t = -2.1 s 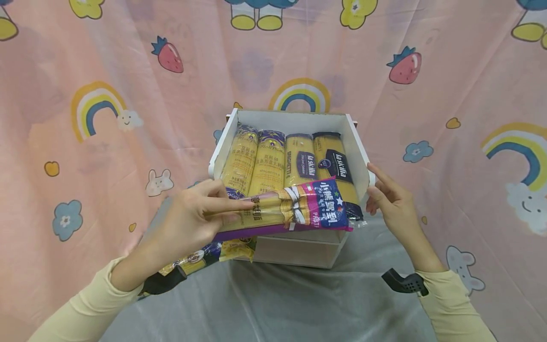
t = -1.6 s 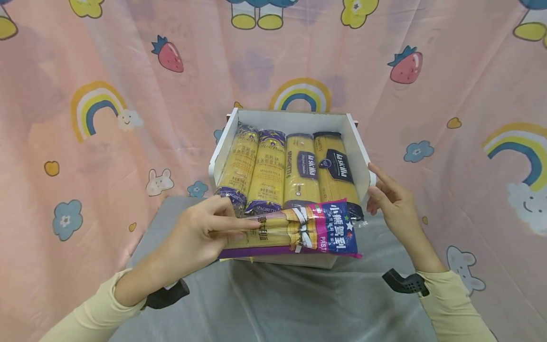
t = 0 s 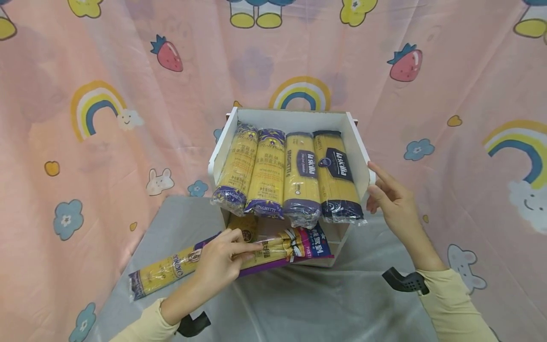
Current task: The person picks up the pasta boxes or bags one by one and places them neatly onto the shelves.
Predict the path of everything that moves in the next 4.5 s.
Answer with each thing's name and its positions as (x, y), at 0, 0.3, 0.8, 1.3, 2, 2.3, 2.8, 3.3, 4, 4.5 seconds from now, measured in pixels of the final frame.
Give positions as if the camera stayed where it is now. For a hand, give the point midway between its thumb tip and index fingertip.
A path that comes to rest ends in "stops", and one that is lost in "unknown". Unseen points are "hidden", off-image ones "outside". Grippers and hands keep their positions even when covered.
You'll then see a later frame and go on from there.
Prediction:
magenta-edged spaghetti bag: (265, 251) (263, 246) (266, 243) (274, 251) (262, 277) (269, 285) (276, 301) (276, 301) (276, 292) (275, 295)
left hand: (267, 252) (268, 244) (274, 242) (271, 251) (277, 273) (277, 281) (270, 293) (257, 320) (260, 295) (252, 309)

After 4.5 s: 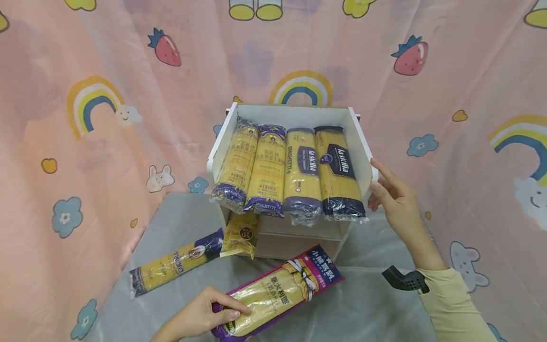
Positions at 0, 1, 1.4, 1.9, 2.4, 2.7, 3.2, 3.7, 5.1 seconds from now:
magenta-edged spaghetti bag: (275, 294) (270, 252) (274, 242) (274, 233) (274, 229) stops
left hand: (252, 307) (272, 286) (281, 283) (282, 263) (282, 249) (284, 244) (283, 239) (277, 247) (193, 255)

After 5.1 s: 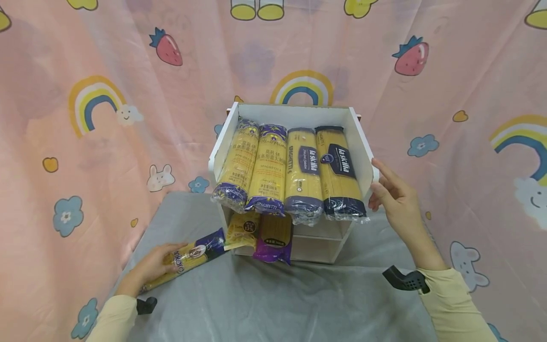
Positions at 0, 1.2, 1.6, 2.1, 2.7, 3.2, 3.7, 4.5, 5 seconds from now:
blue and yellow Ankara spaghetti bag: (179, 261) (180, 264) (177, 268) (168, 235) (167, 198) (177, 160) (220, 145) (303, 187) (312, 218)
left hand: (194, 255) (195, 258) (192, 259) (179, 229) (174, 196) (182, 162) (223, 148) (298, 189) (304, 220)

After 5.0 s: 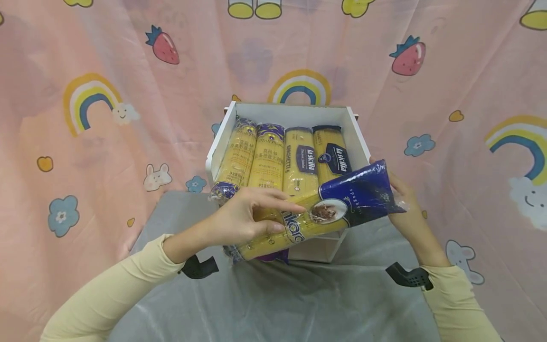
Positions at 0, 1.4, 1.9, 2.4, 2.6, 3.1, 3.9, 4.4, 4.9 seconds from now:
blue and yellow Ankara spaghetti bag: (309, 218) (289, 270) (283, 267) (295, 251) (297, 244) (298, 238) stops
left hand: (301, 219) (291, 268) (290, 259) (300, 243) (306, 242) (313, 236) (317, 257) (311, 270) (315, 271)

